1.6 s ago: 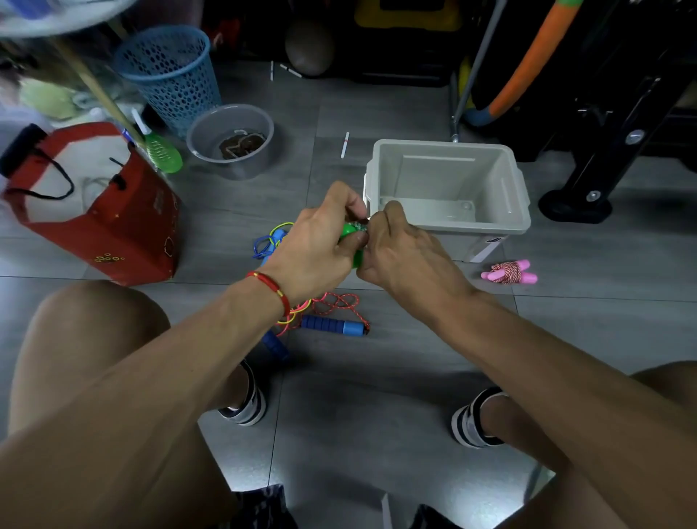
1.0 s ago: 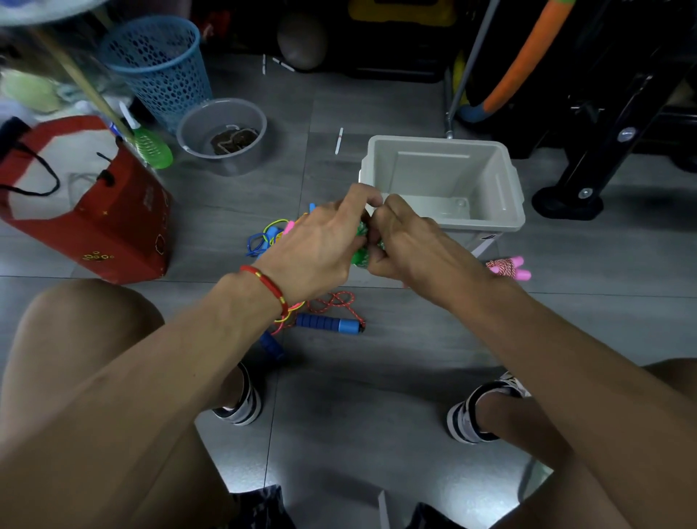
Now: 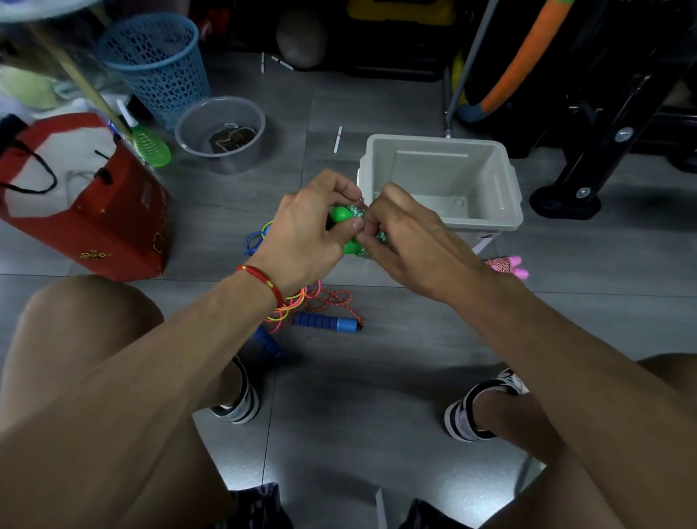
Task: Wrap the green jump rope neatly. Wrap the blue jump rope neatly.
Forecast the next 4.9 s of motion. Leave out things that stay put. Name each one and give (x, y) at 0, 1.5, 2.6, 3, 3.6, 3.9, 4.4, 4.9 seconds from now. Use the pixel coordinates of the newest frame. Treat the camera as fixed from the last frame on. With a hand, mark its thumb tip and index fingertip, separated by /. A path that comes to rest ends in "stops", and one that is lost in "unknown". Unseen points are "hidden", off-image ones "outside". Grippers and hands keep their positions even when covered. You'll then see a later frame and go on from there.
green jump rope: (354, 227) (362, 242) (393, 215) (460, 183) (521, 294) (505, 291) (497, 289) (497, 289)
left hand: (357, 220)/(356, 197) (363, 213)/(365, 202) (373, 213)/(370, 198) (437, 197)/(436, 165) (480, 265)/(490, 252) (446, 279)/(456, 271) (430, 274)/(441, 266) (255, 266)/(264, 257)
right hand: (358, 229)/(372, 233) (365, 230)/(372, 230) (433, 178)/(429, 176) (461, 155)/(463, 168) (524, 287)/(526, 289) (509, 282)/(508, 288) (502, 280)/(497, 286) (388, 257)/(389, 255)

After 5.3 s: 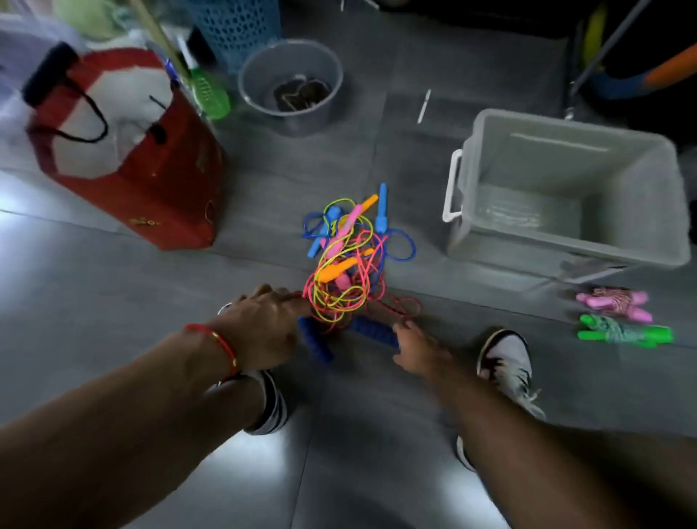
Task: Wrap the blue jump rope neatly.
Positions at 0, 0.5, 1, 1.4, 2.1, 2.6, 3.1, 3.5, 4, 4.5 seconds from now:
blue-handled jump rope with red cord: (376, 332) (367, 341) (254, 222) (373, 229) (337, 178) (229, 152) (324, 172) (257, 101) (337, 299) (368, 512)
left hand: (292, 340)/(309, 314) (351, 370)/(367, 324) (246, 232)/(259, 255) (380, 250)/(366, 281) (352, 192)/(363, 215) (245, 161)/(232, 177) (345, 177)/(341, 202) (273, 178)/(249, 135) (340, 360)/(335, 361) (373, 385)/(373, 390)
right hand: (401, 354)/(401, 332) (393, 366)/(382, 356) (519, 309)/(517, 335) (408, 277)/(436, 298) (373, 203)/(396, 222) (485, 196)/(494, 229) (397, 203)/(425, 221) (460, 246)/(489, 262) (514, 165)/(492, 190) (448, 321)/(435, 321)

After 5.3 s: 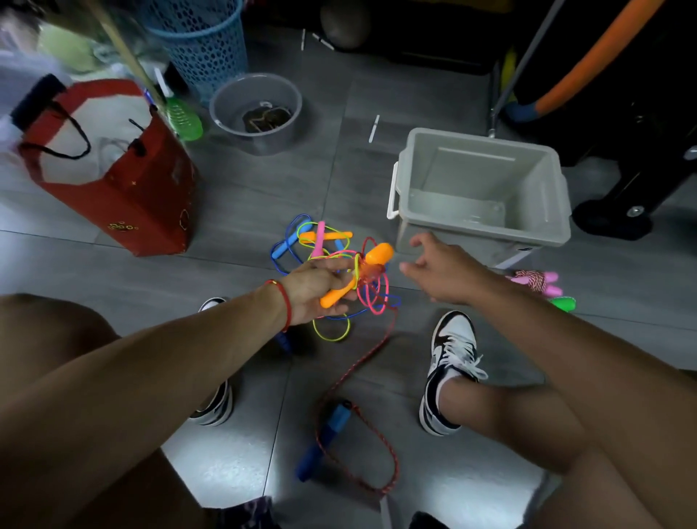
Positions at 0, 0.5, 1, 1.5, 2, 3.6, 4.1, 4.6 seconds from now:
blue-handled jump rope with red cord: (326, 440) (326, 440) (326, 440) (326, 440) (326, 440) (312, 442) (289, 332) (293, 326)
orange-handled jump rope with yellow cord: (357, 275) (345, 273) (353, 239) (362, 211) (374, 202) (326, 282) stops
tangle of pink and blue jump ropes: (343, 278) (343, 278) (347, 279) (353, 284) (346, 288) (307, 300) stops
left hand: (350, 281)/(362, 267) (370, 249)/(362, 268) (324, 246)/(330, 247) (361, 275)/(372, 242) (379, 280)/(376, 269) (276, 227)/(277, 230) (228, 166)/(232, 178) (310, 234)/(305, 257)
right hand: (400, 265)/(408, 246) (358, 278)/(374, 251) (389, 216)/(406, 241) (392, 197)/(397, 237) (403, 187)/(400, 230) (336, 222)/(343, 237) (322, 267)/(342, 277) (312, 211)/(333, 230)

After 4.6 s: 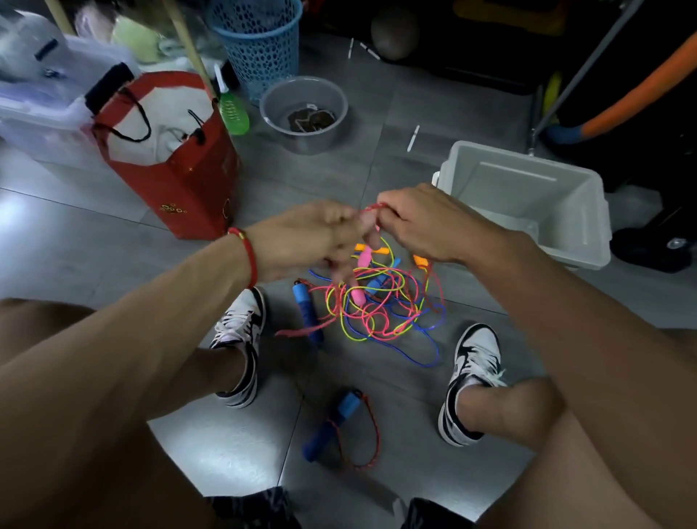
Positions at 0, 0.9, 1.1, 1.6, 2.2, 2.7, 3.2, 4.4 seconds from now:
blue-handled jump rope with red cord: (338, 316) (332, 210) (374, 218) (335, 145) (331, 156) (390, 236) (401, 249) (388, 237)
tangle of pink and blue jump ropes: (376, 297) (376, 297) (376, 297) (376, 297) (376, 297) (376, 297) (392, 289) (378, 287)
left hand: (374, 229)/(366, 250) (229, 206)/(234, 224) (354, 264)/(352, 226) (244, 165)/(259, 172) (243, 83)/(262, 123) (372, 217)/(353, 198) (396, 246)/(389, 227) (359, 227)/(353, 214)
right hand: (374, 208)/(392, 228) (434, 230)/(444, 245) (387, 222)/(393, 237) (429, 177)/(424, 189) (424, 231)/(427, 240) (380, 142)/(387, 159) (392, 124)/(395, 143) (432, 107)/(422, 136)

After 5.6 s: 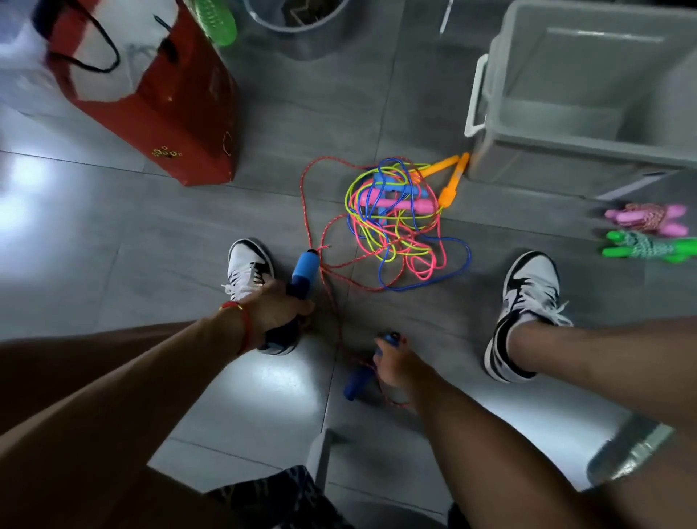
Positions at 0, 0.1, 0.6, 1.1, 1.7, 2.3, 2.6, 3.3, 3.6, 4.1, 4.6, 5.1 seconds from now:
blue-handled jump rope with red cord: (305, 278) (311, 275) (372, 188) (488, 151) (520, 139) outside outside (377, 129) (418, 273) (503, 245) (402, 129) (366, 158)
left hand: (307, 308)/(302, 314) (317, 302)/(313, 303) (347, 201)/(340, 201) (504, 209)/(529, 156) (505, 220)/(505, 201) (432, 54)/(462, 66) (460, 56)/(470, 78) (348, 192)/(336, 173) (376, 292)/(375, 264) (435, 306)/(490, 269) (394, 196)/(388, 187) (347, 189)/(348, 177)
right hand: (376, 351)/(378, 340) (382, 336)/(382, 337) (424, 191)/(466, 157) (551, 86)/outside (548, 33)/outside (474, 85)/(468, 154) (471, 123)/(478, 187) (532, 192)/(538, 162) (520, 266)/(489, 221) (518, 195)/(541, 229) (454, 218)/(471, 251) (461, 230)/(467, 233)

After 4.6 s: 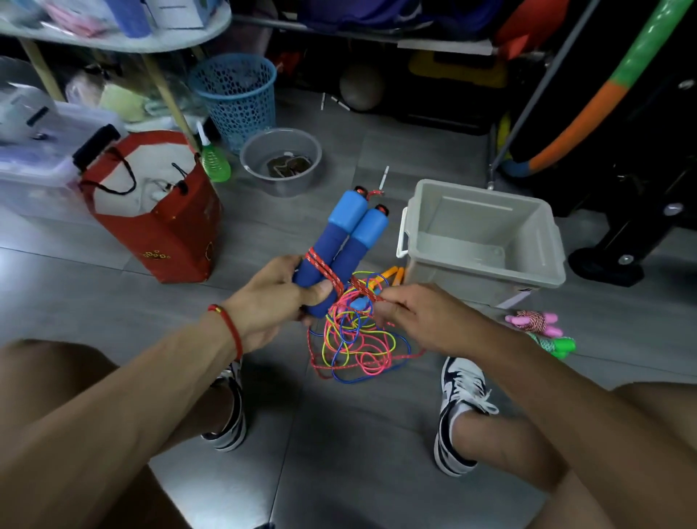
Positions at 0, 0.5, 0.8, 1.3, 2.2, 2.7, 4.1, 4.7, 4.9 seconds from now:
blue-handled jump rope with red cord: (341, 251) (319, 266) (356, 323) (405, 373) (363, 267) (369, 271) (381, 243) (395, 255) (406, 245)
left hand: (335, 288)/(333, 284) (307, 285)/(308, 278) (342, 338)/(340, 325) (362, 379)/(374, 364) (341, 313)/(364, 304) (353, 307)/(354, 303) (371, 274)/(371, 260) (378, 286)/(372, 260) (394, 290)/(385, 251)
right hand: (373, 304)/(385, 325) (377, 311)/(381, 313) (366, 293)/(390, 311) (377, 314)/(388, 324) (377, 309)/(376, 302) (386, 292)/(384, 327) (384, 268)/(386, 284) (387, 250)/(415, 297) (393, 243)/(401, 282)

